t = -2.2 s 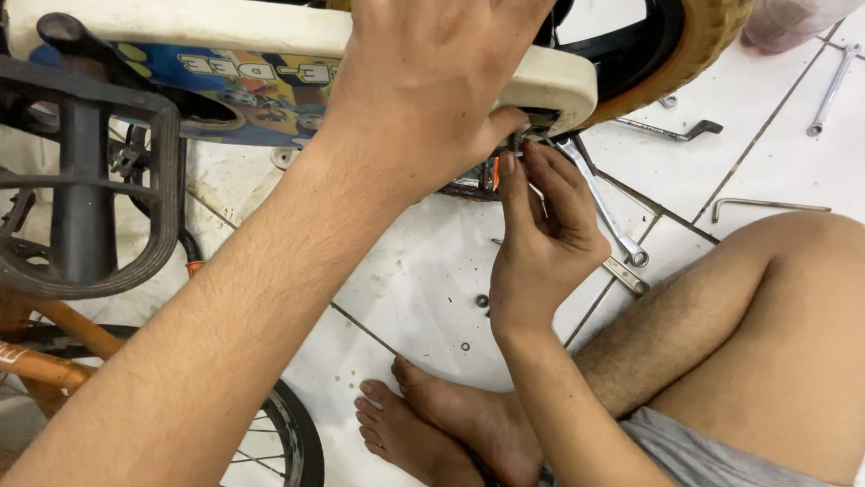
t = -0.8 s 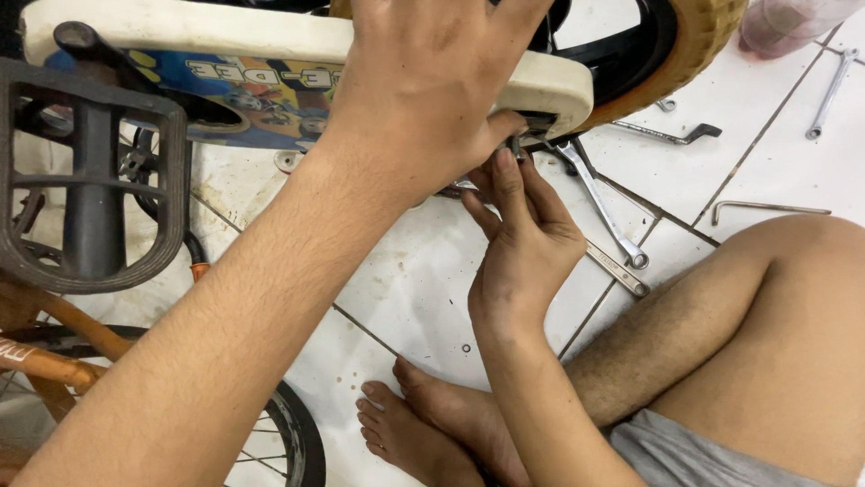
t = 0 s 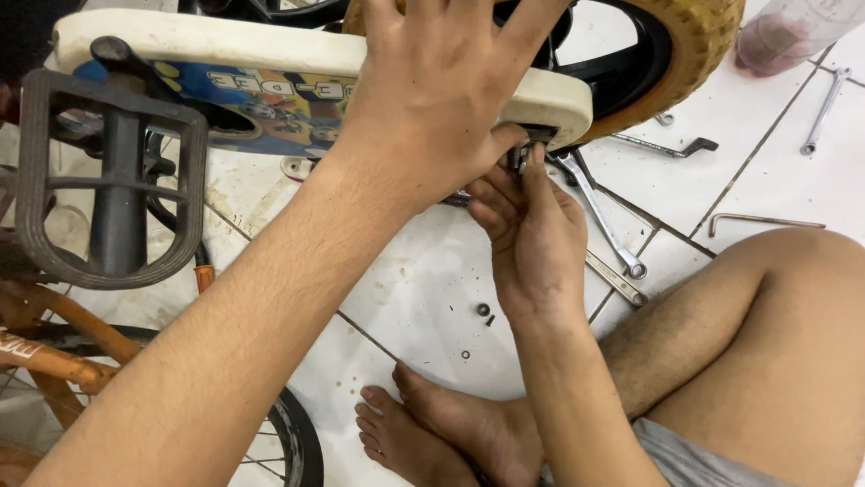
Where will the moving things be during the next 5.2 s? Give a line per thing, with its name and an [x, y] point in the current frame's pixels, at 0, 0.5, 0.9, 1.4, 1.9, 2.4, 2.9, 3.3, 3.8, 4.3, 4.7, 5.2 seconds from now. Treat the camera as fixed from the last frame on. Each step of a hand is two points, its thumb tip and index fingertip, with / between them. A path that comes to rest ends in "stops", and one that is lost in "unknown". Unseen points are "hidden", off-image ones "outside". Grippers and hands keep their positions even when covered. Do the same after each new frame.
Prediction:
silver hex nut: [520, 161] [517, 167] [541, 190] [532, 173] [522, 173] [523, 169] [519, 171] [524, 170] [521, 177] [523, 177] [525, 174] [523, 165]
right hand: [537, 148]/[498, 162] [527, 174]/[507, 165] [518, 190]/[539, 179] [517, 181]/[538, 163] [505, 176]/[533, 169] [513, 181]/[531, 167] [515, 185]/[529, 178] [515, 189]/[533, 167] [519, 186]/[529, 176] [517, 187]/[533, 178] [516, 182]/[544, 176] [531, 164]/[510, 192]

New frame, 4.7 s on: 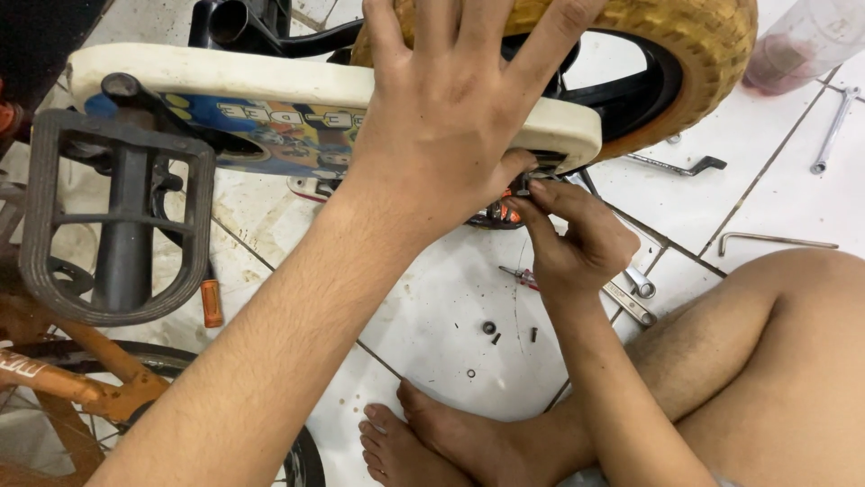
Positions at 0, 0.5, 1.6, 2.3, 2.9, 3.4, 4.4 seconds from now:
right hand: [512, 198]/[540, 193] [525, 181]/[505, 208] [487, 249]/[491, 235] [493, 254]/[539, 178] [487, 264]/[474, 228] [484, 261]/[465, 248] [514, 213]/[534, 220]

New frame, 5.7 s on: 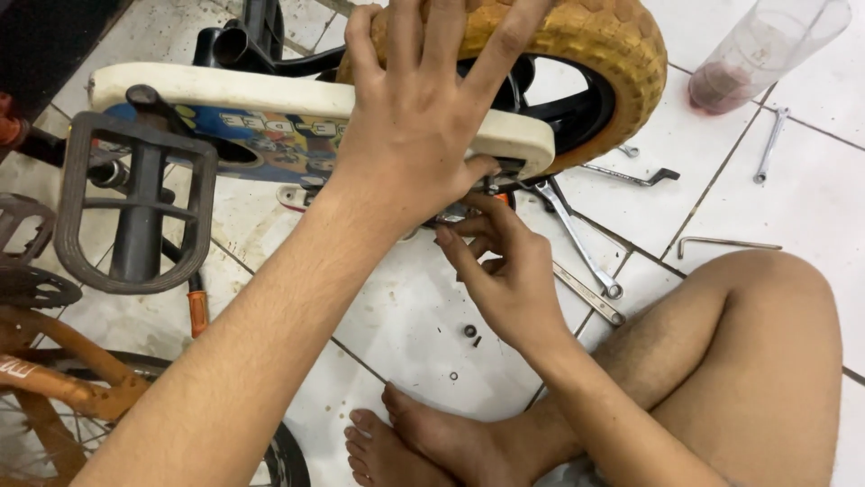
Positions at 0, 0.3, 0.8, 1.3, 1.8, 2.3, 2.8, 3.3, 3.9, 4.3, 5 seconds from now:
silver hex nut: [487, 189] [489, 185] [491, 184] [492, 177] [493, 178] [494, 180] [494, 178] [493, 182] [498, 171] [498, 169] [494, 182]
left hand: [491, 143]/outside [491, 145]/outside [496, 145]/outside [490, 145]/outside [492, 142]/outside [486, 149]/outside [484, 141]/outside [486, 126]/outside [484, 125]/outside [487, 127]/outside [487, 138]/outside
right hand: [447, 224]/[456, 216] [457, 220]/[497, 196] [469, 216]/[499, 204] [485, 176]/[490, 214] [504, 168]/[477, 204] [501, 177]/[466, 204] [508, 172]/[492, 196] [474, 186]/[494, 196] [503, 175]/[503, 191] [503, 167]/[494, 192] [510, 178]/[497, 197]

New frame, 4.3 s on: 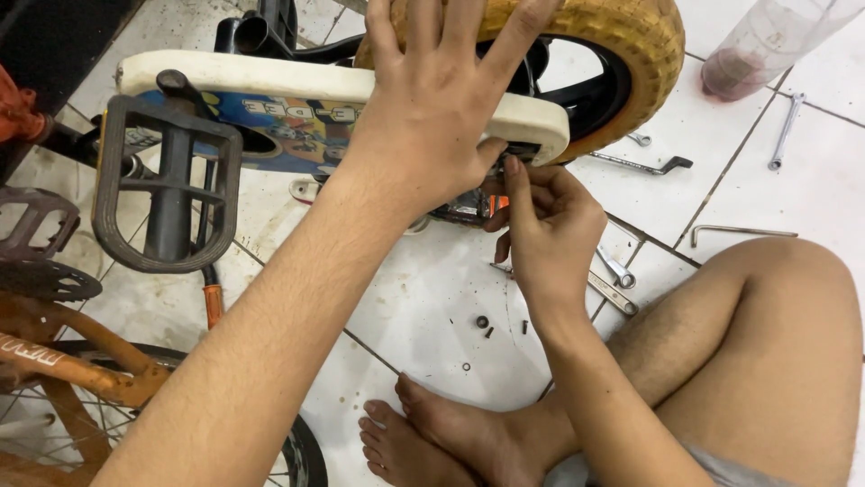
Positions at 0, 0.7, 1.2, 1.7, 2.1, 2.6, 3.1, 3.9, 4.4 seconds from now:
right hand: [515, 160]/[505, 185] [522, 171]/[509, 191] [492, 201]/[513, 180] [459, 220]/[478, 213] [453, 223]/[476, 220] [465, 216]/[486, 206] [475, 212]/[519, 170] [461, 240]/[517, 157] [456, 252]/[477, 210]

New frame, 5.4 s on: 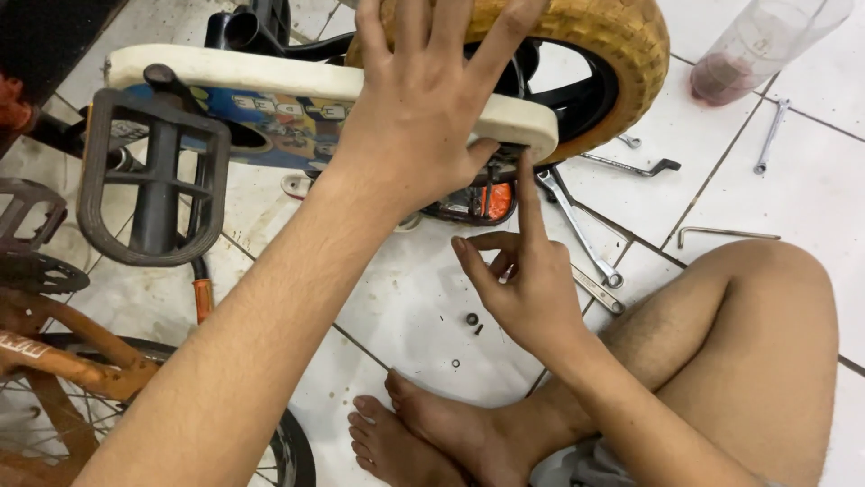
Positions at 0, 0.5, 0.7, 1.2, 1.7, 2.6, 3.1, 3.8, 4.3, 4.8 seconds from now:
right hand: [457, 252]/[510, 162] [458, 260]/[480, 214] [466, 240]/[500, 182] [481, 178]/[497, 193] [506, 167]/[491, 182] [498, 161]/[489, 184] [524, 160]/[507, 193] [524, 156]/[512, 185] [495, 166]/[489, 194] [510, 168]/[503, 195]

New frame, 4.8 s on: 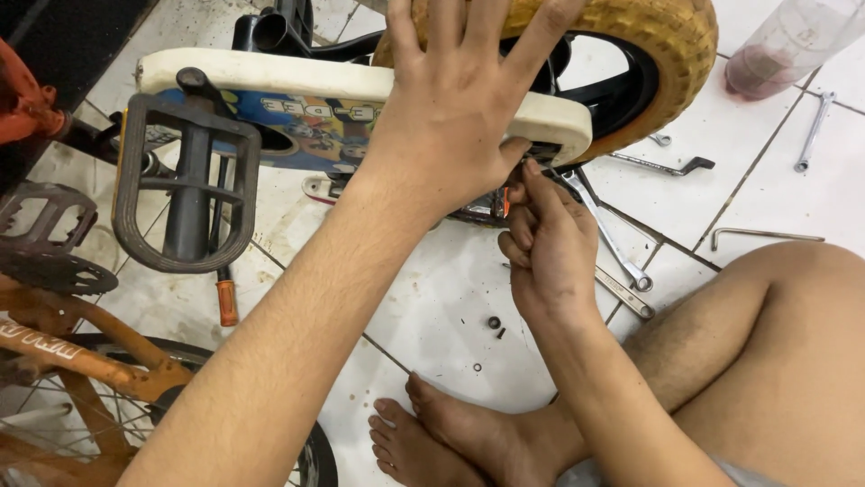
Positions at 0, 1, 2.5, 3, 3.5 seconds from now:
silver hex nut: [524, 161] [523, 153] [546, 135] stops
small black round nut: [493, 322] [493, 322] hidden [507, 299] [548, 221]
right hand: [531, 165]/[524, 193] [525, 154]/[539, 182] [507, 312]/[496, 289] [500, 307]/[505, 292] [552, 228]/[565, 210]

